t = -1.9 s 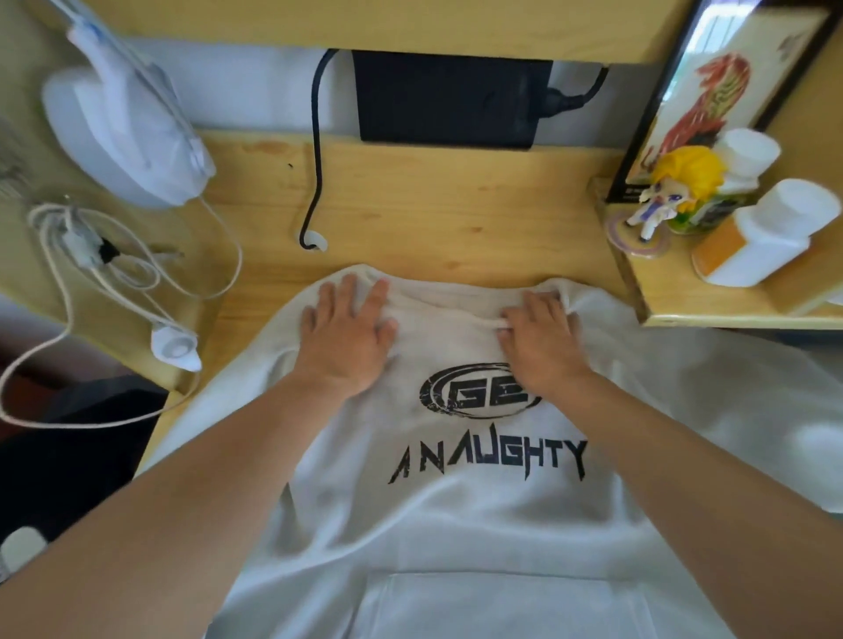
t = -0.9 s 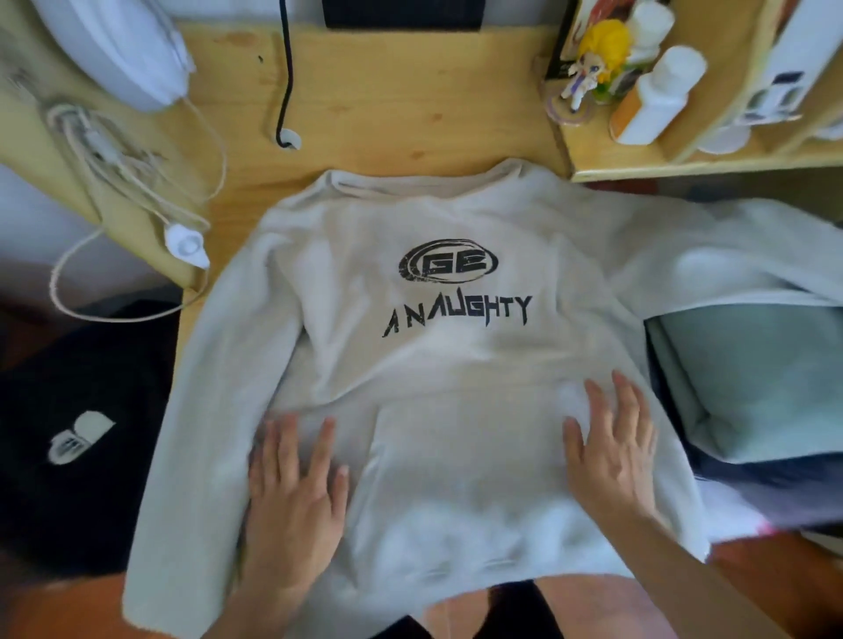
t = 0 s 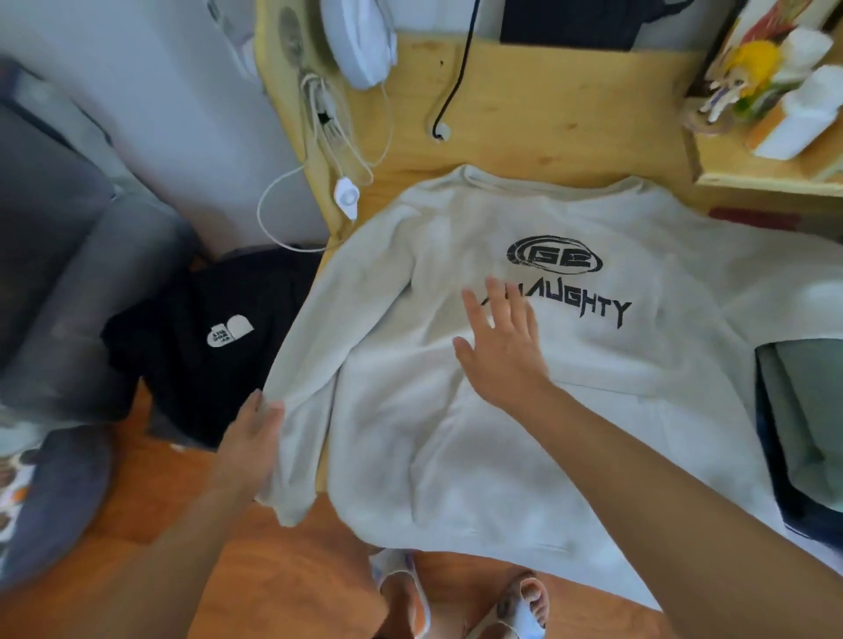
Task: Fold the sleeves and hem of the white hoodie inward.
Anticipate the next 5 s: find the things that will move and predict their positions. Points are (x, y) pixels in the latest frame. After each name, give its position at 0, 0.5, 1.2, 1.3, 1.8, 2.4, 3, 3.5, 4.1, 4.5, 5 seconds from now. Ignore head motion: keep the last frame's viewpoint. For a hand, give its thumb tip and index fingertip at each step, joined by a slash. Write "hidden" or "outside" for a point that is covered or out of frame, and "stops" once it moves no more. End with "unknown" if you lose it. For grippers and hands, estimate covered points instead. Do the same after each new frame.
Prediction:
white hoodie with black logo: (547, 375) (510, 358) (483, 371) (469, 369) (470, 369) (537, 367) (555, 364) (524, 369) (539, 364) (555, 340) (650, 338)
left hand: (283, 390)/(262, 387) (95, 353)/(93, 384) (56, 326)/(75, 350) (52, 345)/(83, 355) outside/(2, 268) (430, 344)/(403, 289) (340, 293)/(336, 296) (334, 311)/(322, 283) (471, 344)/(471, 323) (767, 374)/(770, 350) outside
right hand: (461, 335)/(473, 286) (399, 343)/(411, 288) (364, 359)/(378, 318) (360, 359)/(384, 322) (328, 336)/(359, 281) (658, 311)/(665, 294) (679, 349)/(673, 352) (656, 376)/(675, 366) outside outside outside

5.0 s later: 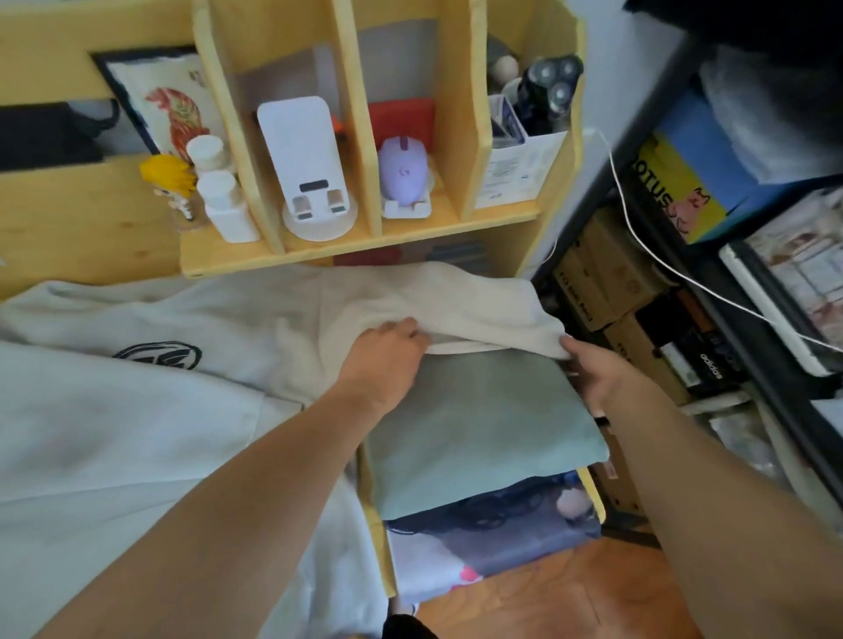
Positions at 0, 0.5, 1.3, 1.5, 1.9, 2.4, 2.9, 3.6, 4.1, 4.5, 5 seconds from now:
white hoodie with black logo: (198, 435) (187, 436) (187, 446) (184, 445) (197, 444) (188, 447) (67, 539) (128, 488) (125, 497) (136, 497) (110, 560)
left hand: (405, 355)/(421, 341) (404, 382)/(433, 360) (405, 410)/(442, 369) (408, 413)/(442, 370) (411, 418)/(452, 373) (411, 417)/(444, 375) outside/(90, 393) outside outside outside outside
right hand: (557, 337)/(549, 350) (601, 314)/(576, 332) (594, 334)/(573, 351) (579, 358)/(573, 363) (629, 400)/(621, 411) (593, 322)/(599, 319) (116, 470)/(99, 470) (235, 488)/(247, 452) (315, 598)/(360, 573) (334, 612)/(367, 601) outside

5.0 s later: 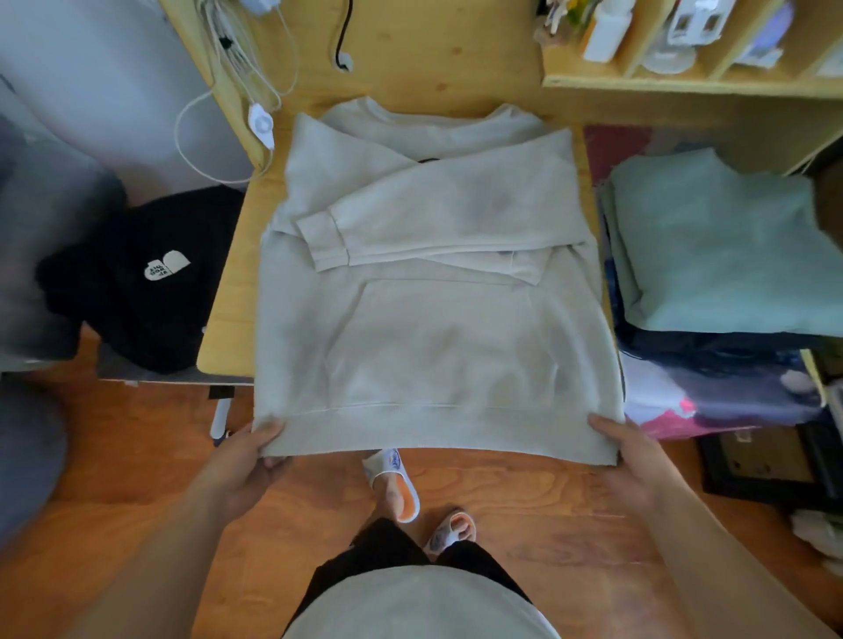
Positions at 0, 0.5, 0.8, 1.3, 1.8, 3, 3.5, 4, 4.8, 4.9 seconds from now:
white hoodie with black logo: (435, 290) (425, 306) (402, 295) (360, 275) (376, 273) (420, 273) (425, 265) (431, 271) (412, 263) (413, 267)
left hand: (281, 423)/(290, 420) (218, 405)/(220, 406) (251, 417)/(250, 409) (97, 283)/(100, 268) (176, 253)/(169, 255) (331, 165)/(324, 140) (324, 133)/(332, 109) (350, 151)/(334, 135) (251, 379)/(257, 363) (254, 377)/(255, 367)
right hand: (585, 420)/(583, 409) (554, 470)/(550, 462) (507, 457)/(501, 463) (485, 320)/(504, 292) (462, 230)/(470, 197) (468, 227)/(484, 202) (484, 227)/(503, 202) (485, 229)/(504, 203) (556, 378)/(561, 387) (557, 376)/(563, 382)

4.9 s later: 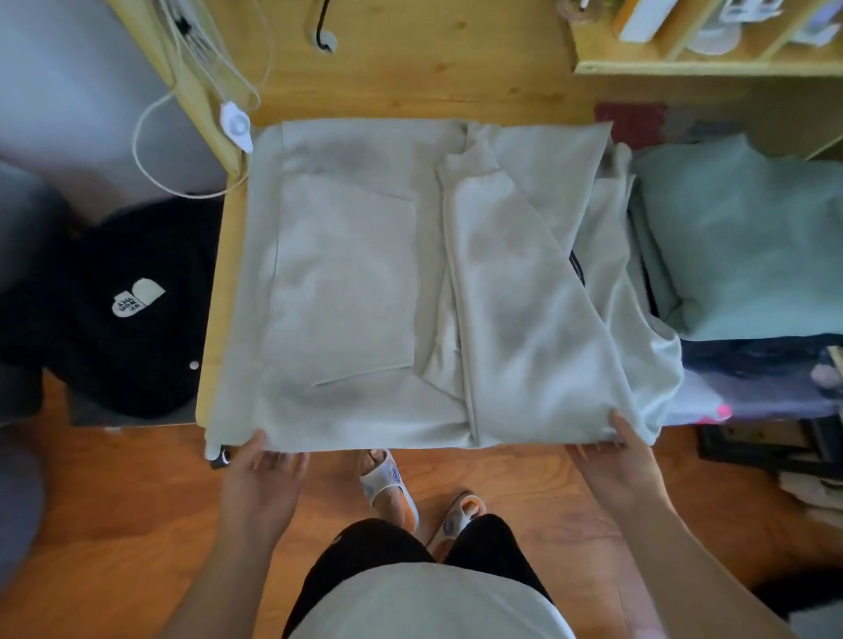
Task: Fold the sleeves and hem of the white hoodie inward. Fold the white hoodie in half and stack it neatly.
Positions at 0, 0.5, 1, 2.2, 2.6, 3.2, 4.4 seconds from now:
white hoodie with black logo: (435, 290) (459, 342) (450, 348) (474, 414) (468, 340) (433, 251) (427, 277)
left hand: (268, 433)/(265, 417) (232, 475)/(221, 460) (259, 482)/(253, 465) (200, 553)/(200, 543) (136, 356)/(147, 357) (215, 159)/(237, 169) (449, 179)/(438, 170)
right hand: (605, 405)/(600, 399) (653, 446)/(652, 431) (685, 381)/(675, 361) (725, 501)/(724, 496) (760, 279)/(780, 280) (608, 148)/(615, 151) (571, 189)/(579, 185)

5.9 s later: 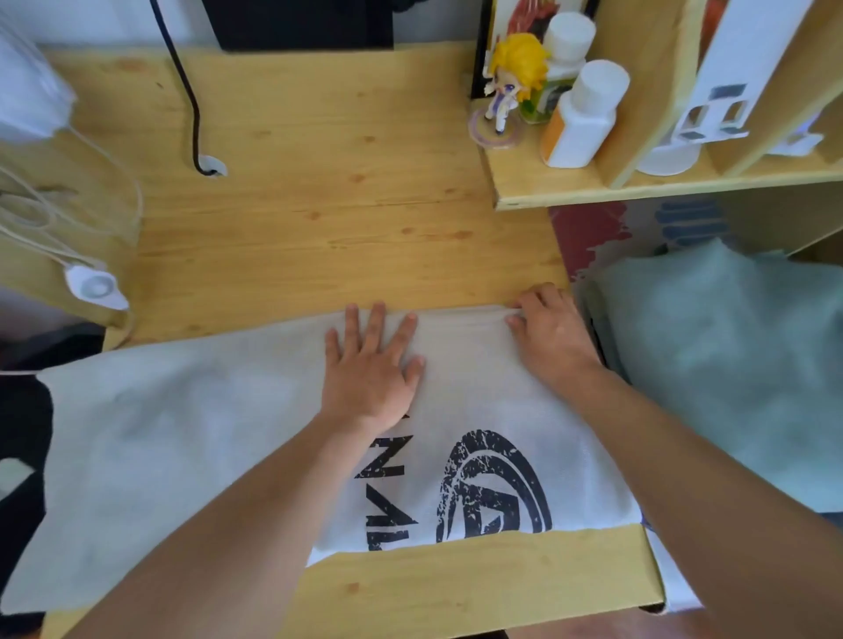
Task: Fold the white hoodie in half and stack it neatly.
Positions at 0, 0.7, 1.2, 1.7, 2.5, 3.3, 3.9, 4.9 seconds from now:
white hoodie with black logo: (336, 441) (357, 433) (359, 435) (348, 443) (310, 470) (441, 455) (468, 433) (434, 471)
left hand: (419, 350)/(406, 309) (403, 434)/(394, 386) (206, 475)/(191, 422) (80, 479)/(72, 464) outside/(26, 517) (278, 536)/(290, 485) (389, 542)/(375, 513) (323, 532)/(347, 470)
right hand: (517, 318)/(523, 308) (467, 396)/(484, 361) (367, 395)/(373, 343) (295, 372)/(312, 323) (253, 523)/(271, 459) (380, 389)/(361, 355) (529, 397)/(539, 387) (562, 487)/(552, 493)

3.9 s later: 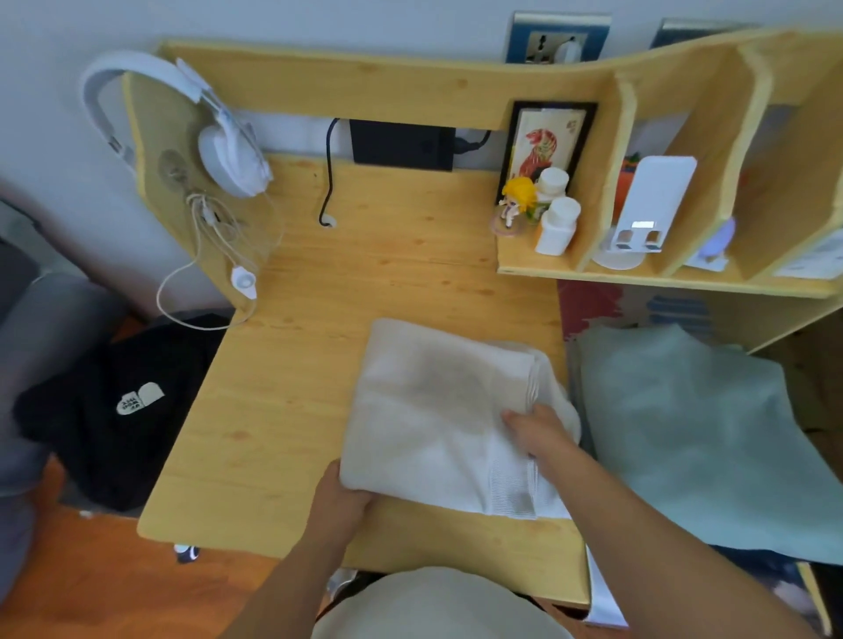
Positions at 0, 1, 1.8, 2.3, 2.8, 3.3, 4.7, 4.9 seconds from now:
white hoodie with black logo: (454, 422) (425, 439) (428, 427) (425, 430) (353, 475) (360, 472) (428, 464) (423, 461)
left hand: (384, 479)/(379, 455) (344, 453)/(367, 421) (410, 434)/(418, 400) (410, 408)/(416, 377) (308, 401)/(289, 364) (316, 470)/(277, 453) (353, 457)/(307, 461) (376, 439)/(362, 457)
right hand: (504, 408)/(517, 407) (515, 476)/(508, 480) (449, 379)/(474, 358) (466, 438)/(488, 415) (376, 490)/(393, 494) (414, 475)/(466, 445) (510, 455)/(533, 442) (470, 448)/(503, 441)

